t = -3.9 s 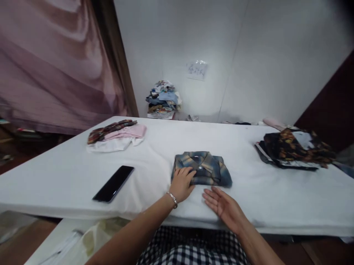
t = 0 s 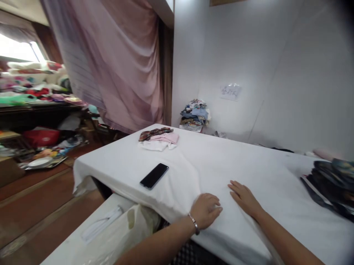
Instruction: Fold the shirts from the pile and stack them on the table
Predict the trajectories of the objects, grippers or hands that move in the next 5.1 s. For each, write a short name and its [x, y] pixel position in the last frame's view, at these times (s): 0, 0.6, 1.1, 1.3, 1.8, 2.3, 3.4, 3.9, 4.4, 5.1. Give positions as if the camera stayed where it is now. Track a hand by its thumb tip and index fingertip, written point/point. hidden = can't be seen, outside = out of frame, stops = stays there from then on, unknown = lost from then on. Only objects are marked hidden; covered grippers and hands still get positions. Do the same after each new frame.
pink polka-dot shirt: [166, 137] [166, 137] [166, 137] [168, 140] [218, 154] [218, 179] [242, 161] [232, 173] [225, 175] [219, 180]
left hand: [221, 211]/[222, 208] [163, 148]/[162, 145] [161, 139]/[164, 136] [163, 135]/[163, 135] [200, 151]/[202, 151] [205, 176]/[206, 175] [220, 150]/[219, 146] [231, 179]/[229, 177] [201, 170]/[202, 173] [205, 178]/[205, 172]

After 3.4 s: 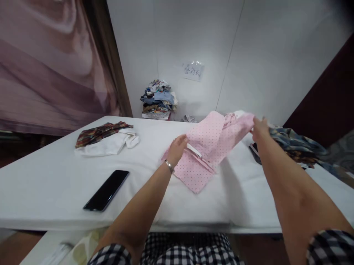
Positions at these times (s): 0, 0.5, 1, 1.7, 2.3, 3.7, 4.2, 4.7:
pink polka-dot shirt: [209, 146] [202, 158] [195, 162] [190, 167] [181, 165] [193, 165] [189, 167] [194, 163]
left hand: [185, 141]/[185, 137] [200, 168]/[199, 166] [168, 169]/[170, 172] [175, 174]/[175, 167] [158, 163]/[162, 171] [190, 131]/[187, 129] [179, 149]/[178, 150] [177, 183]/[179, 173]

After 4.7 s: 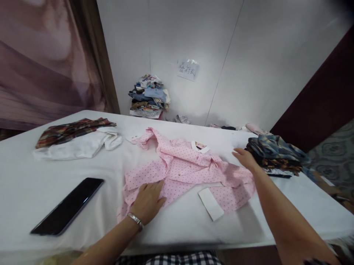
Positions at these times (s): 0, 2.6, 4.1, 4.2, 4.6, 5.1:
pink polka-dot shirt: [183, 171] [169, 170] [176, 183] [176, 183] [179, 182] [173, 186]
left hand: [161, 195]/[165, 182] [123, 199]/[132, 192] [146, 187]/[146, 185] [148, 178]/[149, 177] [163, 146]/[167, 145] [158, 160]/[155, 165]

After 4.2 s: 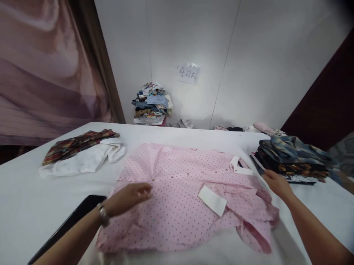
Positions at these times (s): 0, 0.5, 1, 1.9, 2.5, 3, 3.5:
pink polka-dot shirt: [183, 197] [186, 193] [180, 199] [187, 184] [184, 187] [187, 189] [186, 187]
left hand: [152, 193]/[153, 191] [168, 154]/[171, 152] [163, 171]/[160, 176] [167, 135]/[165, 131] [150, 175]/[146, 168] [150, 189]/[148, 179] unknown
right hand: [261, 175]/[260, 173] [217, 154]/[218, 154] unknown

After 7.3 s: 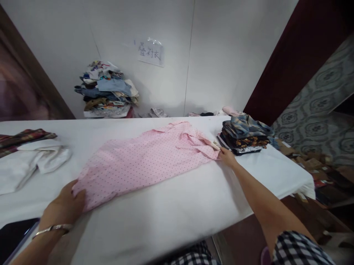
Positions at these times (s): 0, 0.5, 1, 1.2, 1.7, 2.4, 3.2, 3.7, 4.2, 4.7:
pink polka-dot shirt: [152, 160] [153, 175] [154, 174] [161, 175] [156, 168] [149, 179] [160, 176] stops

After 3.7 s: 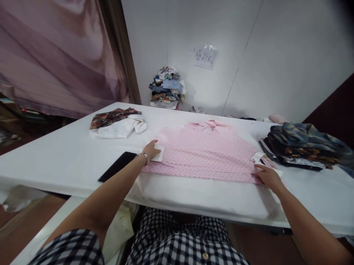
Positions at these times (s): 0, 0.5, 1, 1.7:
left hand: [162, 152]/[158, 142] [165, 152]/[163, 145] [178, 148]/[175, 142] [185, 150]/[183, 144]
right hand: [256, 173]/[253, 166] [264, 164]/[262, 158] [240, 157]/[239, 152] [215, 124]/[217, 125]

